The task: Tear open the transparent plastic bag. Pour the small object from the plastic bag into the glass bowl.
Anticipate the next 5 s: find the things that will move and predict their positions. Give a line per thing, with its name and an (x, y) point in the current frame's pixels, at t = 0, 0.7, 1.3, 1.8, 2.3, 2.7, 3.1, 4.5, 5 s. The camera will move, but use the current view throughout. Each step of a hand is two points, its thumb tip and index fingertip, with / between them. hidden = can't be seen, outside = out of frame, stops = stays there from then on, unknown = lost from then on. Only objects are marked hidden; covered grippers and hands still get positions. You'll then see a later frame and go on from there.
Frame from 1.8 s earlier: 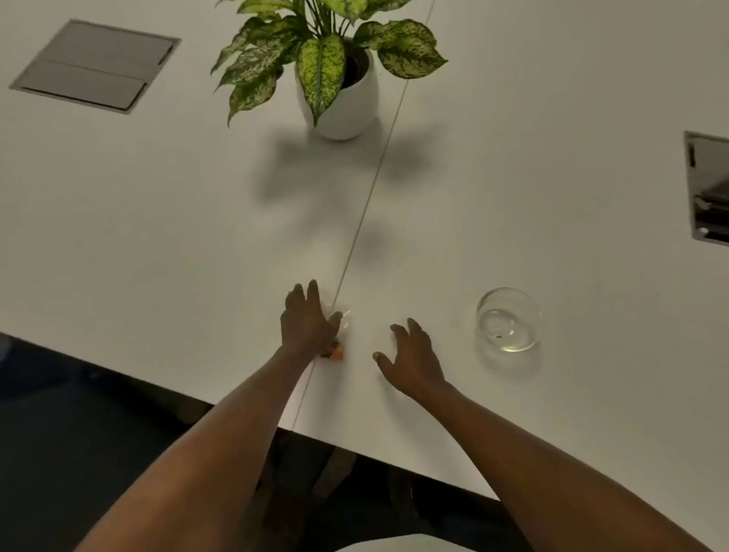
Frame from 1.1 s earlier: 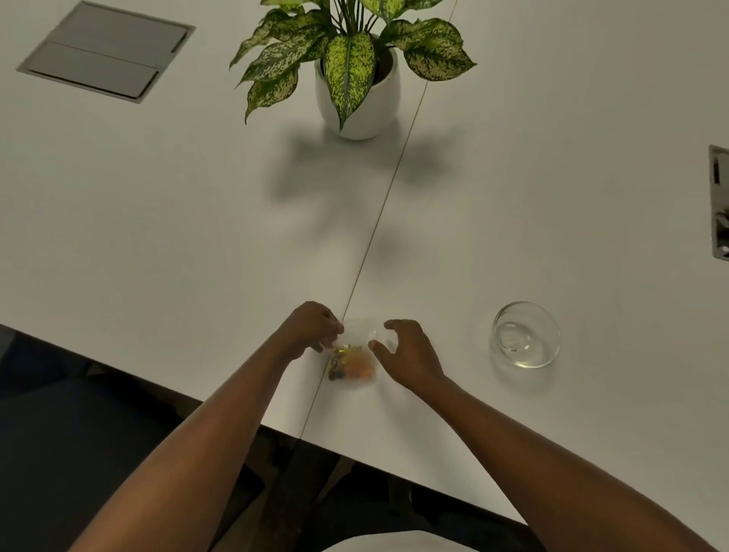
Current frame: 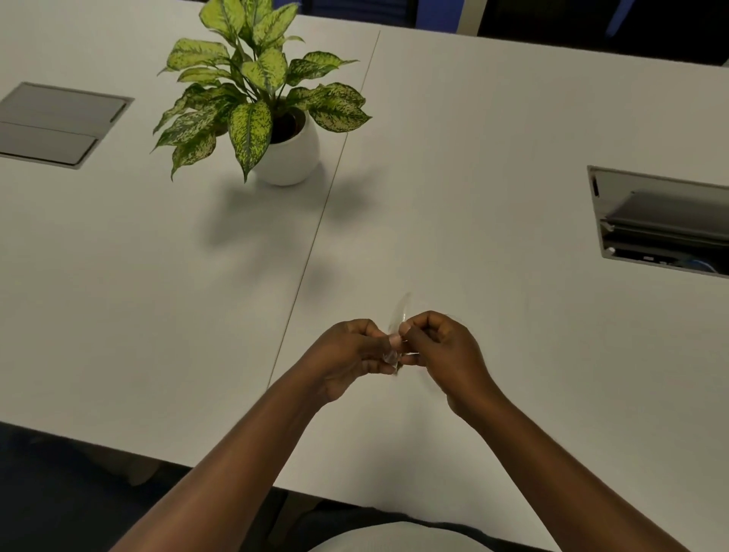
transparent plastic bag: (396, 336) (412, 333) (415, 335) (415, 343) (417, 346) (415, 334) stops
orange, gold and black candies: hidden hidden hidden hidden hidden hidden hidden (423, 336) (409, 349)
left hand: (399, 344)/(383, 348) (409, 329)/(409, 338) (416, 334)/(408, 343) (413, 322)/(412, 345) (416, 327)/(423, 348) (404, 323)/(427, 342) (416, 322)/(405, 336) (388, 327)/(402, 339) (403, 337)/(414, 337)
right hand: (407, 326)/(403, 336) (425, 326)/(420, 334) (420, 322)/(418, 338) (422, 321)/(414, 345) (423, 324)/(422, 348) (430, 324)/(426, 346) (425, 323)/(429, 344) (440, 321)/(431, 313) (458, 311)/(458, 301)

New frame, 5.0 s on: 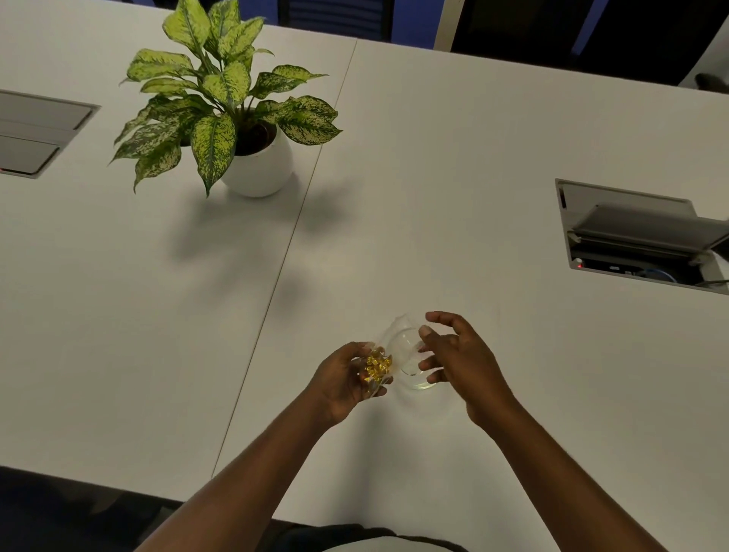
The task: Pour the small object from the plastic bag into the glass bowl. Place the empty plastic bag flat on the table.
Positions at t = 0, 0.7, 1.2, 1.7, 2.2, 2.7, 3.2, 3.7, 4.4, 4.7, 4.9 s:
transparent plastic bag: (387, 353) (390, 374) (390, 375) (387, 376) (386, 378) (391, 380) (392, 371) (375, 367) (304, 388) (261, 391) (242, 388)
orange, gold and black candies: (376, 366) (381, 372) (383, 371) (398, 367) (410, 359) stops
left hand: (372, 354)/(383, 353) (362, 365)/(373, 375) (361, 362)/(366, 375) (361, 363)/(369, 373) (362, 363)/(367, 372) (366, 372)/(365, 367) (371, 390)/(358, 363) (372, 371)/(361, 352) (285, 407)/(281, 413) (225, 395)/(227, 388) (203, 386)/(207, 375)
right hand: (424, 327)/(425, 317) (426, 360)/(419, 366) (428, 364)/(419, 369) (429, 365)/(420, 370) (428, 363)/(421, 369) (432, 361)/(426, 369) (430, 361)/(430, 354) (398, 374)/(390, 363) (335, 378)/(333, 370) (288, 404)/(289, 400) (258, 398)/(264, 405)

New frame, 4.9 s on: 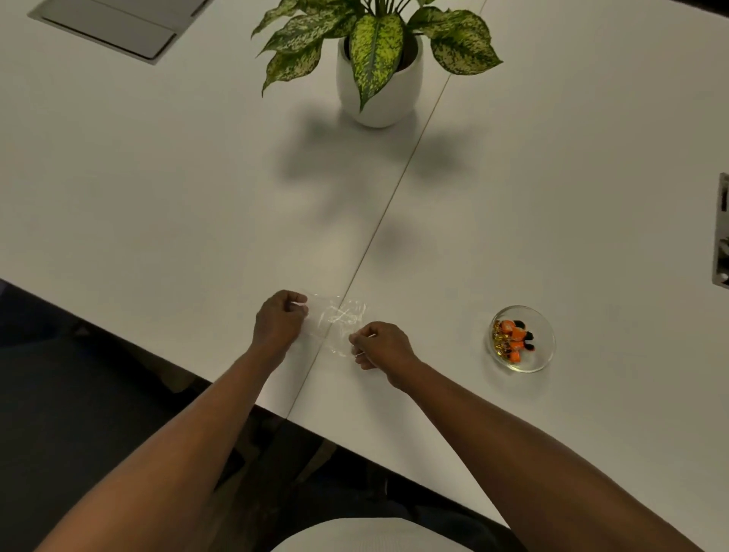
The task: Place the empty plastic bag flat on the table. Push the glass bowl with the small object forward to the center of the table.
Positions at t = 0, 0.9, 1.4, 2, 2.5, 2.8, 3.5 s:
transparent plastic bag: (333, 322) (336, 321) (313, 314) (313, 314) (313, 314) hidden hidden
small glass bowl: (521, 338) (521, 338) (521, 338) (523, 339) (551, 244) (571, 174) (563, 140)
orange, gold and black candies: (511, 339) (511, 339) (511, 339) (515, 339) (543, 246) (561, 178) (556, 145)
left hand: (303, 312)/(306, 303) (344, 340)/(328, 301) (482, 335)/(467, 289) (504, 340)/(494, 324) (532, 251)/(526, 220) (552, 183)/(546, 148) (546, 145)/(542, 118)
right hand: (353, 337)/(356, 345) (362, 339)/(380, 330) (511, 324)/(528, 313) (539, 354)/(539, 337) (565, 257)/(570, 245) (581, 192)/(586, 178) (576, 155)/(579, 145)

